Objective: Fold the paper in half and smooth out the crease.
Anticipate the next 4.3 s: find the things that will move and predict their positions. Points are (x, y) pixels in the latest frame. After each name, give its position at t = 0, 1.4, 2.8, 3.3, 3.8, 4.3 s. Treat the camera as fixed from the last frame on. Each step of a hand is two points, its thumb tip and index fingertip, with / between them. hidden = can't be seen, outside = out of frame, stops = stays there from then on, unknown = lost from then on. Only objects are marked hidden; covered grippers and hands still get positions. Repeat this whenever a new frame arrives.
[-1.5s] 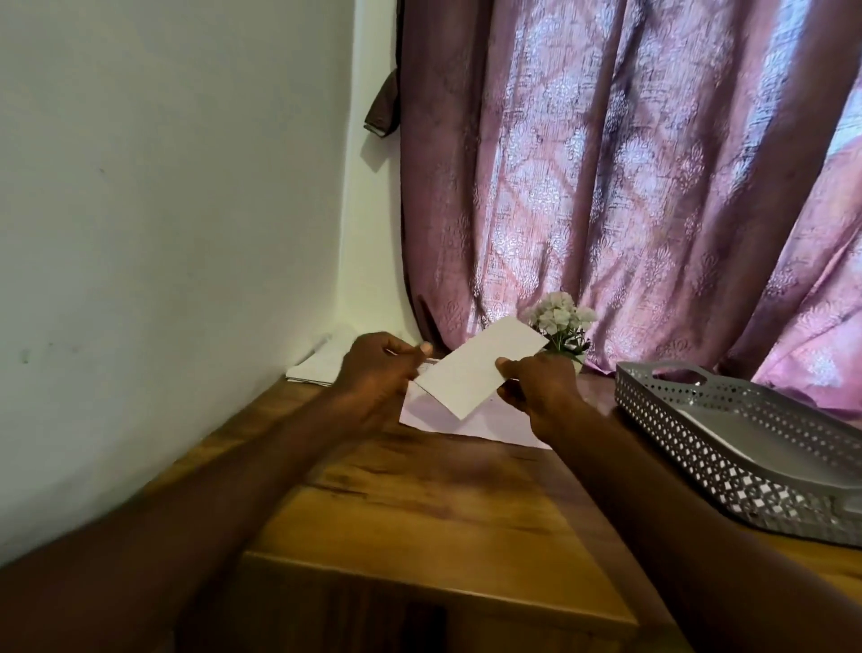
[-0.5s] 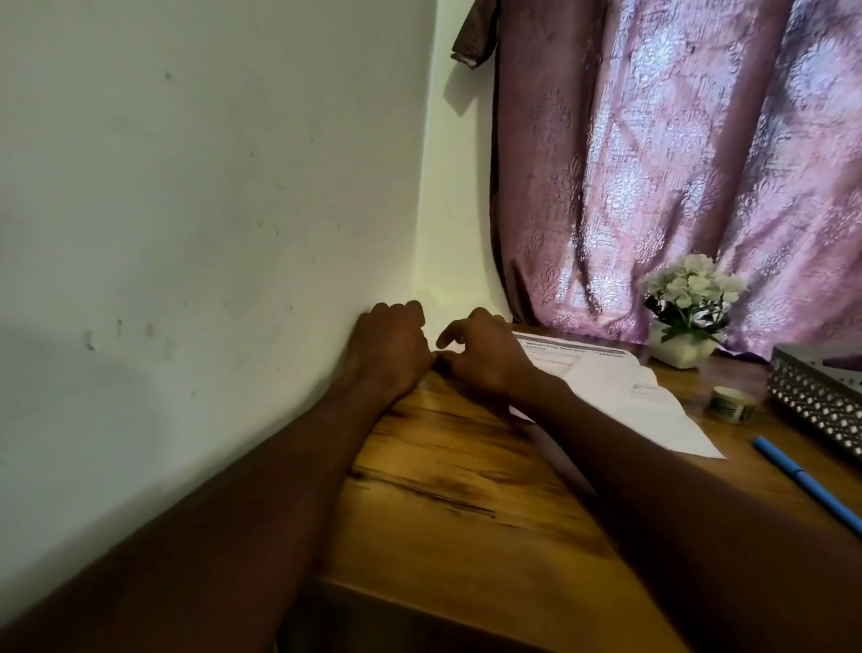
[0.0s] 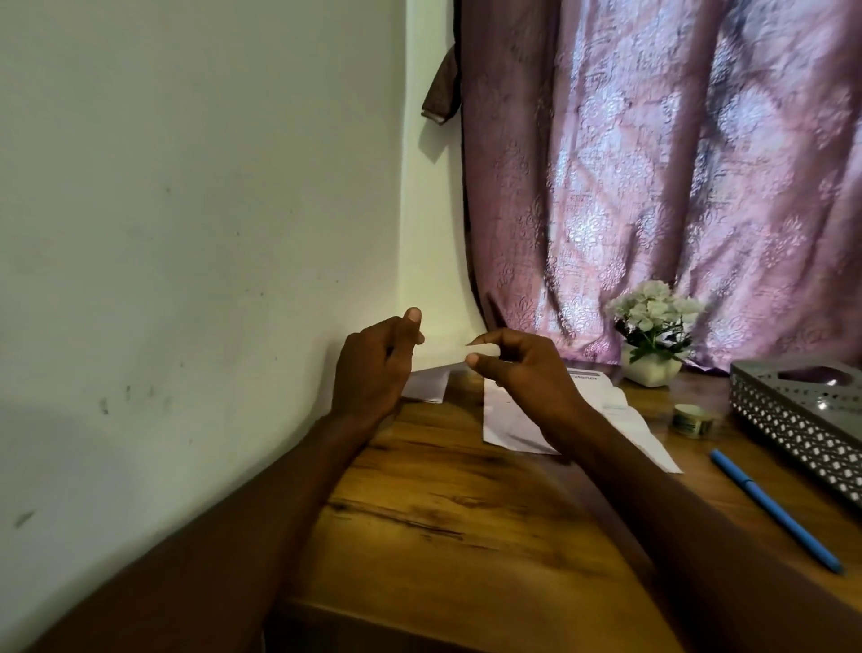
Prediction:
folded white paper: (607, 408) (575, 418) (612, 342) (571, 374) (605, 358) (594, 344)
long white envelope: (446, 355) (487, 418) (476, 458) (474, 466) (490, 477) (502, 484)
left hand: (409, 311)/(421, 340) (473, 334)/(455, 344) (476, 337)/(468, 349) (497, 347)/(493, 359) (537, 384)/(531, 372) (540, 393)/(544, 374)
right hand: (472, 359)/(469, 349) (600, 371)/(596, 379) (626, 336)/(649, 319) (568, 358)/(577, 359) (609, 337)/(616, 323) (598, 333)/(602, 321)

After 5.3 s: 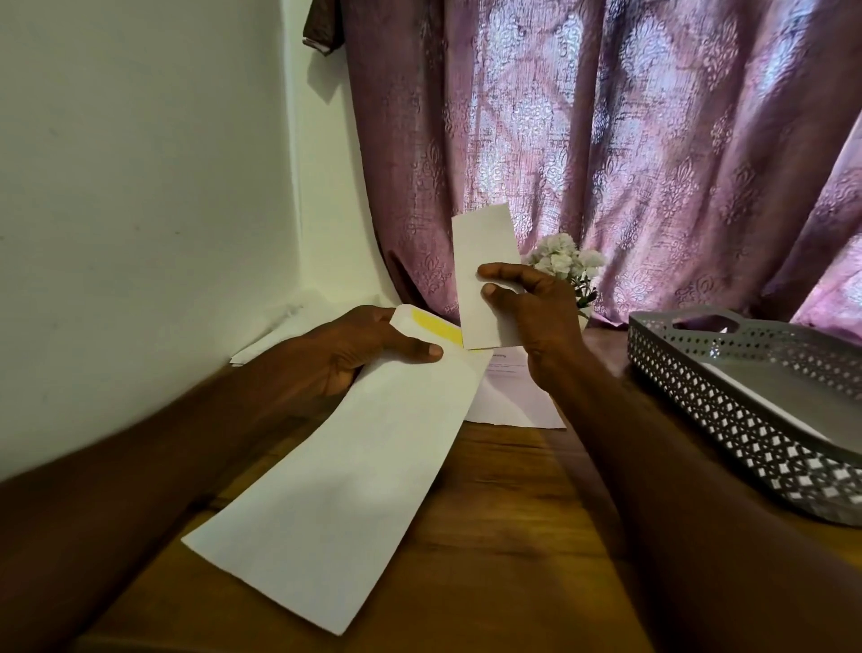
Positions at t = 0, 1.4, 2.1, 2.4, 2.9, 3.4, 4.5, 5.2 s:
folded white paper: (485, 275) (493, 285) (488, 284) (482, 284) (468, 281) (472, 273) (478, 275) (482, 281)
long white envelope: (361, 460) (359, 462) (356, 468) (355, 470) (350, 482) (350, 478) (349, 473) (347, 466)
right hand: (487, 292)/(483, 271) (488, 299)/(490, 279) (487, 296)/(487, 276) (480, 299)/(480, 279) (470, 301)/(468, 281) (477, 301)/(474, 282) (481, 301)/(479, 282) (484, 305)/(482, 287)

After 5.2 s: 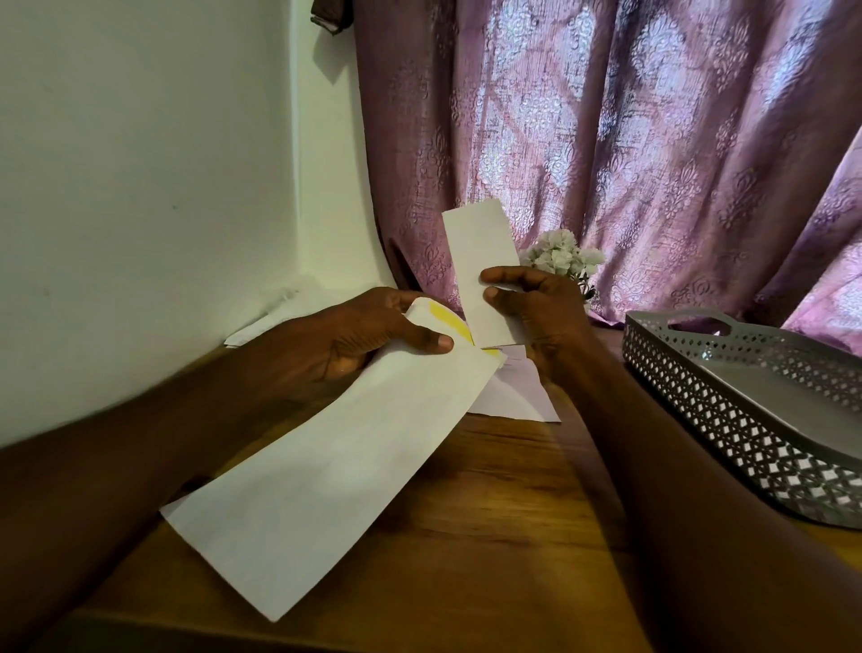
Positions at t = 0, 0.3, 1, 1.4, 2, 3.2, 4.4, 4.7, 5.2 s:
folded white paper: (483, 272) (462, 285) (447, 296) (460, 286) (473, 285) (461, 300) (456, 305) (451, 310) hidden
long white envelope: (341, 452) (341, 456) (360, 461) (366, 456) (379, 441) (361, 442) (376, 438) stops
left hand: (448, 347)/(454, 317) (448, 348)/(454, 321) (442, 340)/(444, 318) (441, 343)/(441, 316) (434, 330)/(434, 318) stops
right hand: (484, 297)/(484, 278) (467, 301)/(465, 284) (465, 289)/(465, 278) (458, 317)/(456, 311) (472, 299)/(469, 307) (475, 308)/(471, 313) (465, 320)/(456, 311) stops

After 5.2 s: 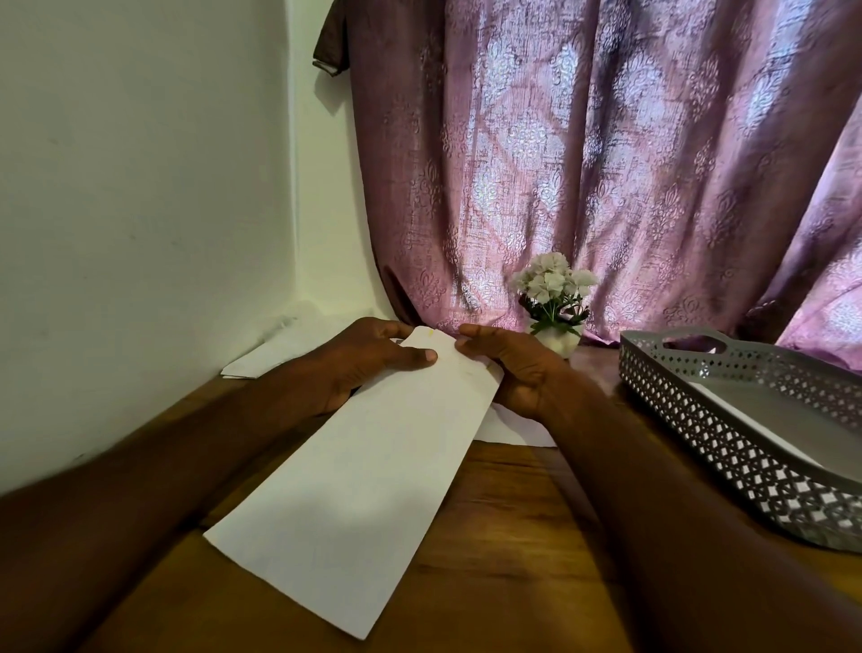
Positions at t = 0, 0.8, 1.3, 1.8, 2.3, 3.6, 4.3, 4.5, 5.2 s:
left hand: (434, 356)/(429, 343) (423, 346)/(424, 336) (426, 347)/(422, 339) (419, 342)/(419, 338) (417, 343)/(417, 339) (427, 355)/(428, 343) (435, 354)/(438, 342) (434, 352)/(436, 343) (429, 350)/(438, 343)
right hand: (457, 348)/(446, 336) (465, 329)/(457, 335) (457, 339)/(454, 330) (463, 316)/(449, 336) (459, 313)/(446, 347) (464, 308)/(456, 352) (435, 347)/(452, 358) (451, 315)/(452, 345) (464, 350)/(459, 345)

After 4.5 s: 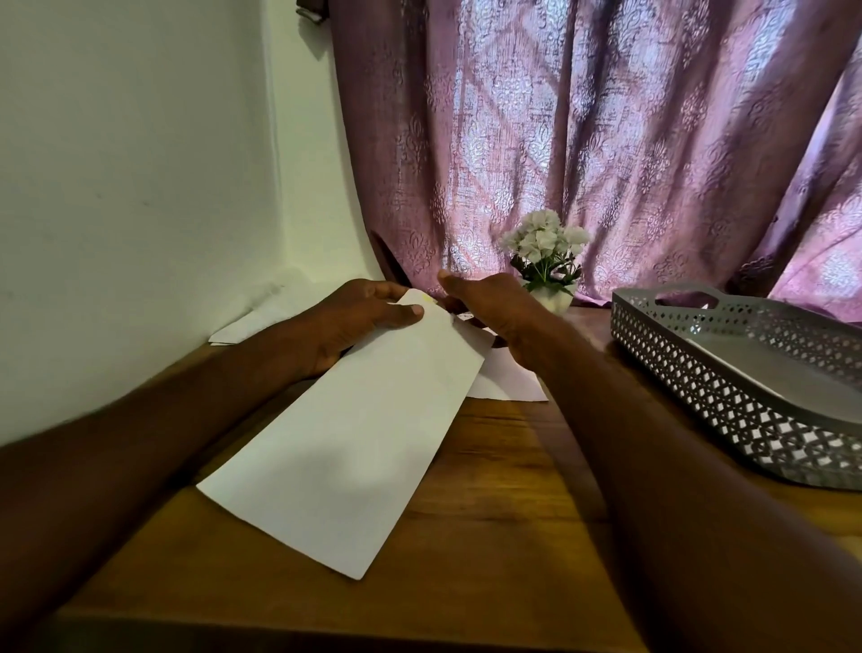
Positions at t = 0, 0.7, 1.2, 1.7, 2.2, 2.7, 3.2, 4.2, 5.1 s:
long white envelope: (361, 428) (370, 425) (342, 444) (341, 445) (398, 424) (407, 422) (443, 430) (444, 417) (454, 440)
left hand: (422, 311)/(424, 303) (417, 309)/(426, 301) (425, 321)/(431, 304) (426, 322)/(431, 305) (408, 311)/(409, 301) (410, 302)/(411, 301) (398, 311)/(403, 295) (390, 295)/(387, 286) (398, 309)/(411, 299)
right hand: (439, 273)/(441, 303) (453, 308)/(448, 304) (465, 336)/(442, 324) (455, 333)/(447, 330) (439, 320)/(441, 311) (441, 309)/(434, 306) (441, 318)/(437, 308) (470, 281)/(463, 297) (420, 305)/(416, 306)

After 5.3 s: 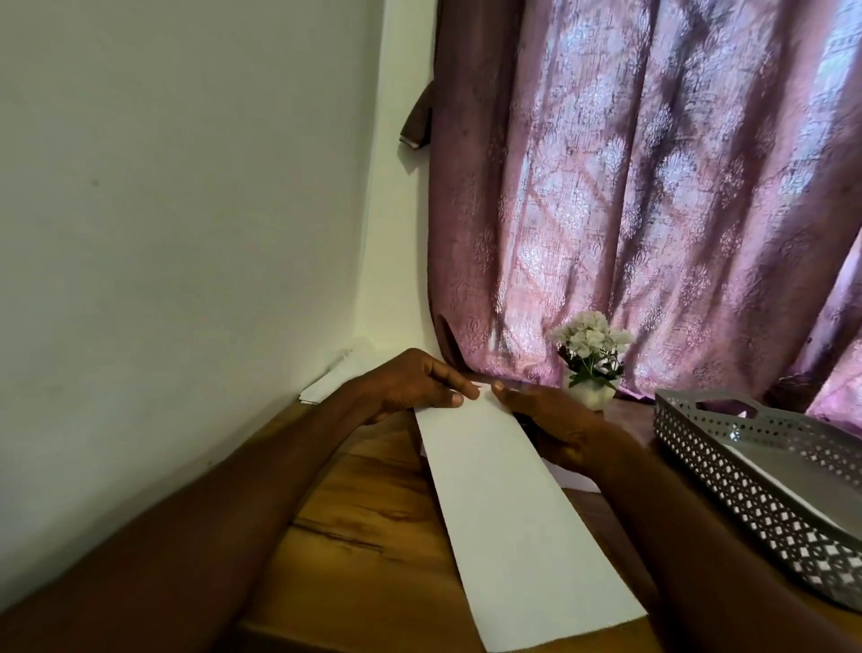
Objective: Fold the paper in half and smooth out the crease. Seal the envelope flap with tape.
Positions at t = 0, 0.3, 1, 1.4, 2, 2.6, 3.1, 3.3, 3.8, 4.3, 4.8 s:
long white envelope: (508, 512) (511, 471) (473, 486) (472, 534) (505, 525) (499, 520) (496, 518) (497, 513) (520, 530) stops
small tape roll: hidden hidden hidden (625, 453) (625, 453) (625, 453) (625, 453) (625, 453) (603, 433) (582, 412) (563, 394)
left hand: (457, 400)/(470, 390) (443, 374)/(455, 364) (378, 473)/(400, 470) (455, 482)/(446, 439) (451, 500)/(448, 457) (518, 464)/(504, 439) (496, 460)/(488, 427) (500, 473)/(491, 445) (549, 392)/(531, 391) (550, 412)/(535, 396) (539, 384)/(545, 381)
right hand: (488, 404)/(478, 402) (512, 449)/(501, 442) (542, 510)/(516, 483) (480, 490)/(470, 455) (567, 513)/(560, 476) (558, 513)/(557, 473) (557, 514)/(557, 474) (557, 508)/(559, 470) (592, 436)/(623, 411) (596, 439)/(611, 415) (548, 414)/(571, 352)

